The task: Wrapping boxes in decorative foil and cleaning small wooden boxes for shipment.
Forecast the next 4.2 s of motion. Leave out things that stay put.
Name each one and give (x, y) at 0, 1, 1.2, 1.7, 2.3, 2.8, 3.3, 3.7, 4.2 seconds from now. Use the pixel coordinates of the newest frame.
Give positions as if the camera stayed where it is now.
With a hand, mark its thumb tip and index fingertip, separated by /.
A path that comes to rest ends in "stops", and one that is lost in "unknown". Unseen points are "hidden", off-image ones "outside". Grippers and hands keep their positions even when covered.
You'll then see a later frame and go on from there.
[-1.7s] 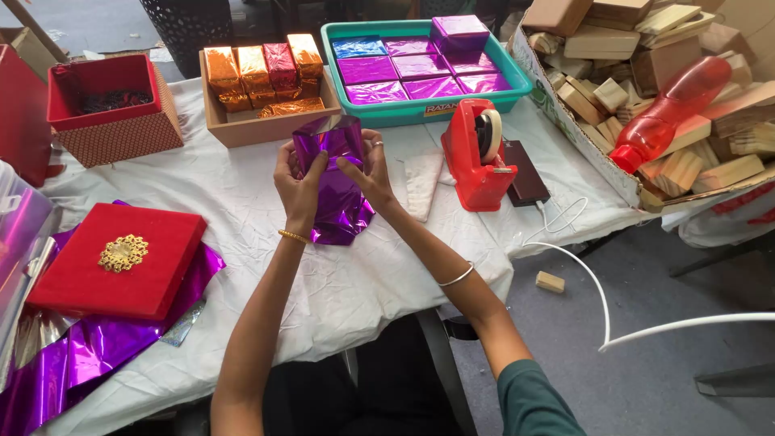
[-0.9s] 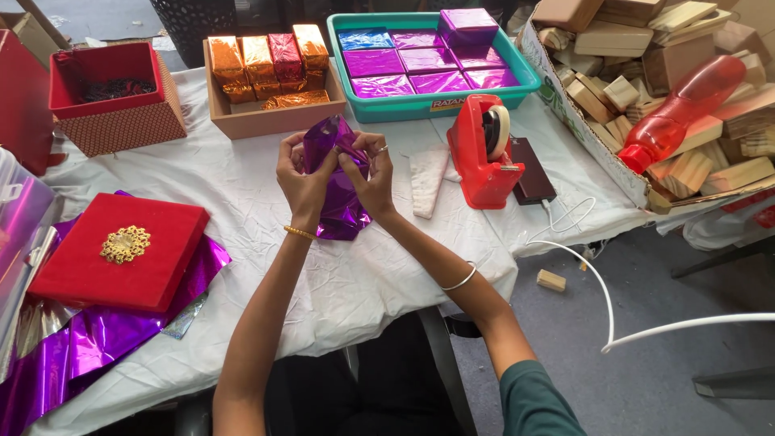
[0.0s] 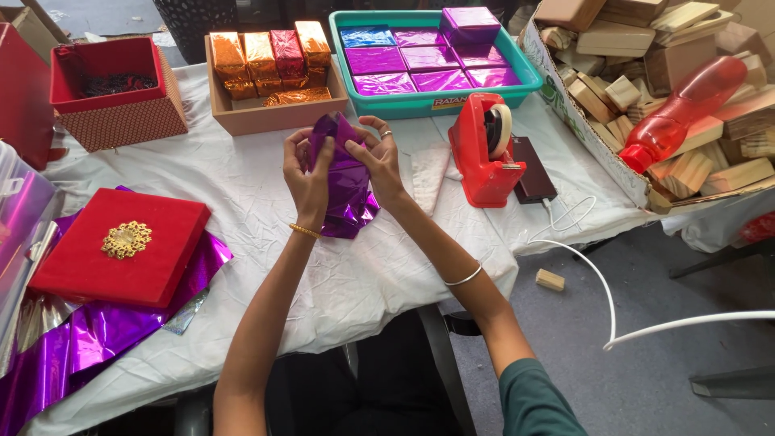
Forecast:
left hand: (329, 140)/(316, 133) (323, 151)/(331, 141) stops
right hand: (350, 144)/(363, 119) (348, 148)/(354, 122) (347, 148)/(348, 127) (371, 129)/(370, 112) (363, 135)/(357, 125) (361, 141)/(356, 136) (379, 131)/(369, 119) (366, 139)/(355, 128) (355, 151)/(352, 136)

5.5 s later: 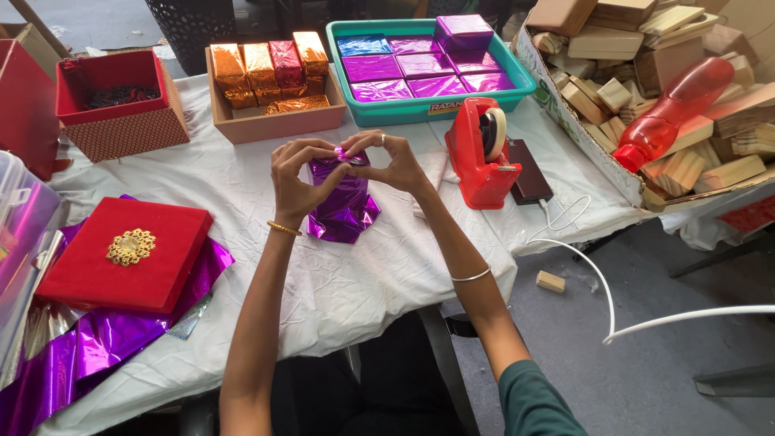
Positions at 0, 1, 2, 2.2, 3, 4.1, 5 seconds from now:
box wrapped in purple foil: (340, 191) (340, 184) (339, 181) (340, 179) (342, 178) (338, 178) (335, 166)
left hand: (348, 166)/(336, 157) (347, 165)/(335, 157) (335, 152)/(324, 134) (337, 151)/(326, 126) (341, 151)/(335, 124) (341, 158)/(317, 135) (334, 145)/(305, 126)
right hand: (350, 174)/(349, 154) (347, 159)/(345, 149) (349, 155)/(349, 151) (347, 154)/(347, 146) (353, 147)/(362, 147) (439, 107)/(448, 98) (523, 138)/(519, 148)

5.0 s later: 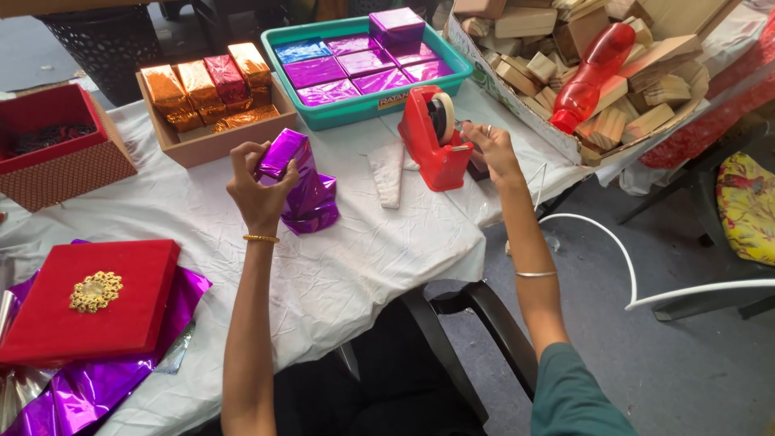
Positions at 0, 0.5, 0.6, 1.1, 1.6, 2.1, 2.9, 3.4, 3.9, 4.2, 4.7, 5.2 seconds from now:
piece of clear tape: hidden (458, 153) (458, 151) (458, 152) (462, 174) (334, 163) (300, 158) (301, 157) hidden hidden hidden hidden
left hand: (292, 159)/(260, 145) (289, 156)/(257, 142) (295, 157)/(264, 143) (280, 160)/(242, 146) (282, 155)/(250, 146) (291, 159)/(257, 146) (295, 158)/(261, 143) (299, 161)/(263, 142) (301, 164)/(266, 145) (302, 165)/(265, 144) (300, 163)/(264, 141) (290, 157)/(251, 137)
right hand: (467, 124)/(466, 134) (472, 152)/(471, 163) (471, 154)/(469, 164) (466, 164)/(463, 167) (459, 182)/(466, 186) (337, 161)/(337, 161) (303, 154)/(303, 161) (304, 152)/(306, 160) (304, 155)/(309, 166) (303, 159)/(315, 177) (307, 160)/(322, 141) (301, 173)/(305, 138)

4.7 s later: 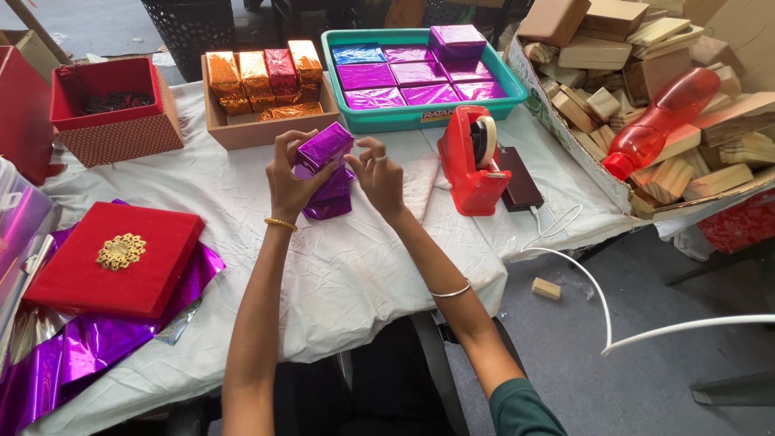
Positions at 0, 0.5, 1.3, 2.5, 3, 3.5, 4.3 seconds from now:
box wrapped in purple foil: (326, 170) (323, 166) (320, 164) (349, 169) (347, 164) (341, 155) (347, 166)
left hand: (337, 160)/(305, 133) (329, 153)/(294, 127) (293, 146)/(291, 144) (346, 197)/(329, 139) (343, 193)/(325, 137) (334, 176)/(310, 142) (353, 181)/(324, 146)
right hand: (345, 158)/(364, 142) (336, 170)/(347, 136) (341, 187)/(342, 165) (361, 171)/(363, 139) (366, 157)/(373, 123) (354, 162)/(390, 118) (354, 164)/(360, 145)

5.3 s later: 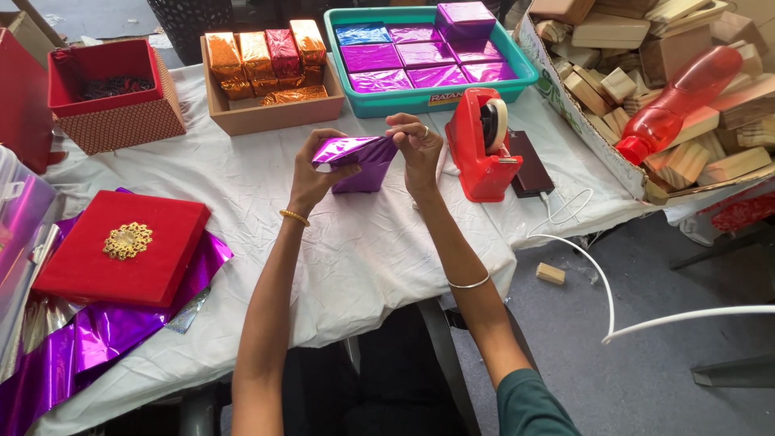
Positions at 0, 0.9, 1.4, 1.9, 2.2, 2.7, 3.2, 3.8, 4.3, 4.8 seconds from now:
box wrapped in purple foil: (357, 163) (356, 155) (356, 158) (357, 158) (356, 162) (354, 160) (356, 161) (356, 160) (329, 147) (330, 150)
left hand: (360, 169)/(343, 138) (319, 139)/(336, 125) (300, 153)/(315, 117) (319, 147)/(311, 145) (323, 136)/(317, 138) (301, 139)/(323, 130) (322, 153)/(340, 139) (326, 151)/(342, 144) (293, 131)/(313, 128) (301, 136)/(317, 132)
right hand: (393, 134)/(392, 130) (351, 154)/(354, 144) (359, 148)/(362, 138) (358, 150)/(363, 139) (348, 160)/(359, 136) (351, 153)/(358, 143) (352, 150)/(364, 133) (355, 146)/(369, 126) (320, 125)/(326, 114) (325, 128)/(334, 112)

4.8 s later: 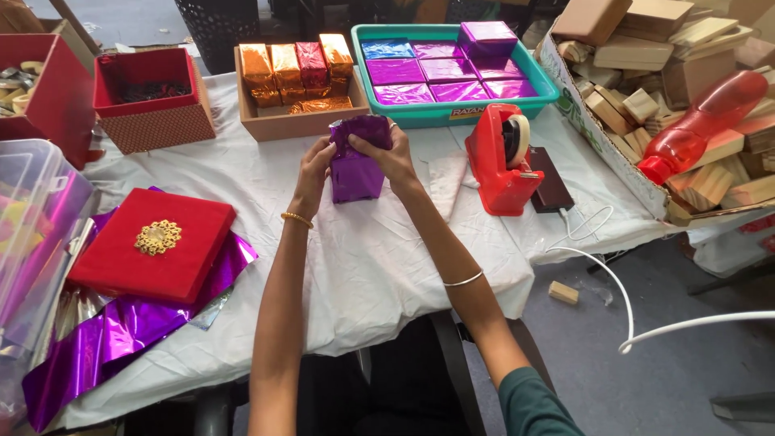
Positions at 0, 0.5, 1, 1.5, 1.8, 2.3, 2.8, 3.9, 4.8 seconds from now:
left hand: (331, 145)/(345, 142) (345, 153)/(355, 142) (342, 150)/(349, 138) (341, 148)/(349, 136) (342, 146)/(350, 137) (343, 143)/(351, 135) (341, 141)/(351, 135) (320, 142)/(354, 135) (348, 145)/(343, 146)
right hand: (353, 138)/(362, 123) (358, 135)/(376, 119) (388, 118)/(391, 105) (346, 139)/(356, 128) (387, 117)/(395, 109) (350, 138)/(367, 133) (382, 122)/(395, 103) (361, 133)/(368, 124) (413, 115)/(382, 112)

